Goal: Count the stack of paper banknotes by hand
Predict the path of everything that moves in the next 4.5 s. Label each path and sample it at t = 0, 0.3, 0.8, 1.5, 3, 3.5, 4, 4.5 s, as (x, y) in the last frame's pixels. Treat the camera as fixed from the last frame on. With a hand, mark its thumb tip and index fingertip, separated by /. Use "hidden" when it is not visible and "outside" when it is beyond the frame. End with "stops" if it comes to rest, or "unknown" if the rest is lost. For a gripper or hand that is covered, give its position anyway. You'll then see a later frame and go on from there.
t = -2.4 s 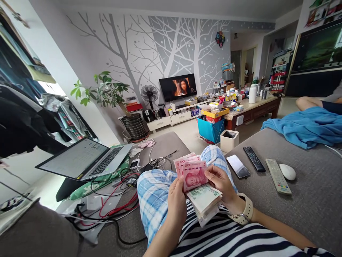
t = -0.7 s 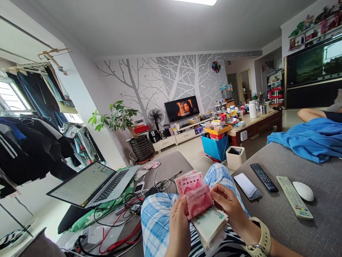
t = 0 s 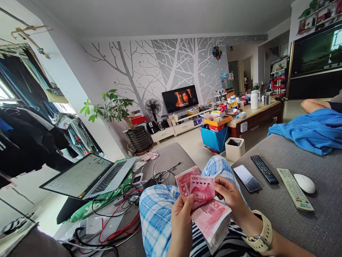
stack of paper banknotes: (205, 204) (205, 204) (206, 208) (209, 211) stops
left hand: (196, 195)/(195, 193) (191, 192)/(195, 192) (192, 194)/(197, 197) (195, 198)/(200, 198) (193, 199)/(200, 204) (197, 199)/(201, 200) (200, 200)/(204, 197) (192, 200)/(197, 199)
right hand: (211, 183)/(216, 192) (212, 183)/(217, 192) (214, 188)/(218, 196) (216, 191)/(220, 199) stops

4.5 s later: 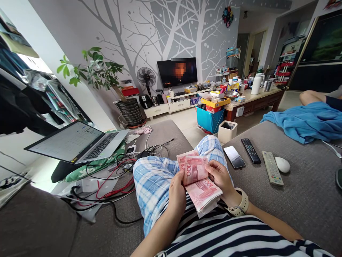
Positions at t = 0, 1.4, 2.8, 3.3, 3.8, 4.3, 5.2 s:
left hand: (183, 171)/(187, 171) (184, 171)/(189, 171) (190, 171)/(192, 172) (184, 171)/(190, 171) stops

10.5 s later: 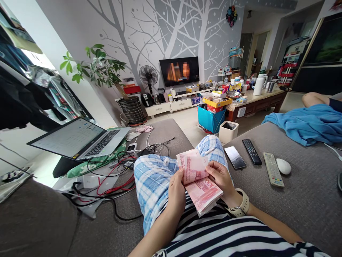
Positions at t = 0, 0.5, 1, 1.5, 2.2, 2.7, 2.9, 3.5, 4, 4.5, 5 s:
left hand: (184, 168)/(190, 174) (184, 168)/(191, 173) (188, 170)/(191, 171) (190, 169)/(193, 168) (182, 170)/(189, 170) stops

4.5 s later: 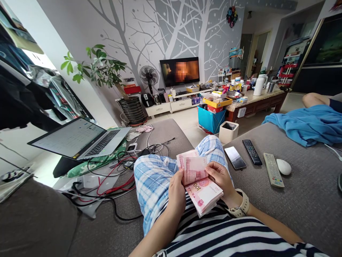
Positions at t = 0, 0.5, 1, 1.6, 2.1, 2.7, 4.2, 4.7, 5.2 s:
left hand: (183, 170)/(190, 170) (183, 169)/(190, 170) (184, 168)/(192, 171) (191, 171)/(192, 172) (185, 170)/(190, 171) stops

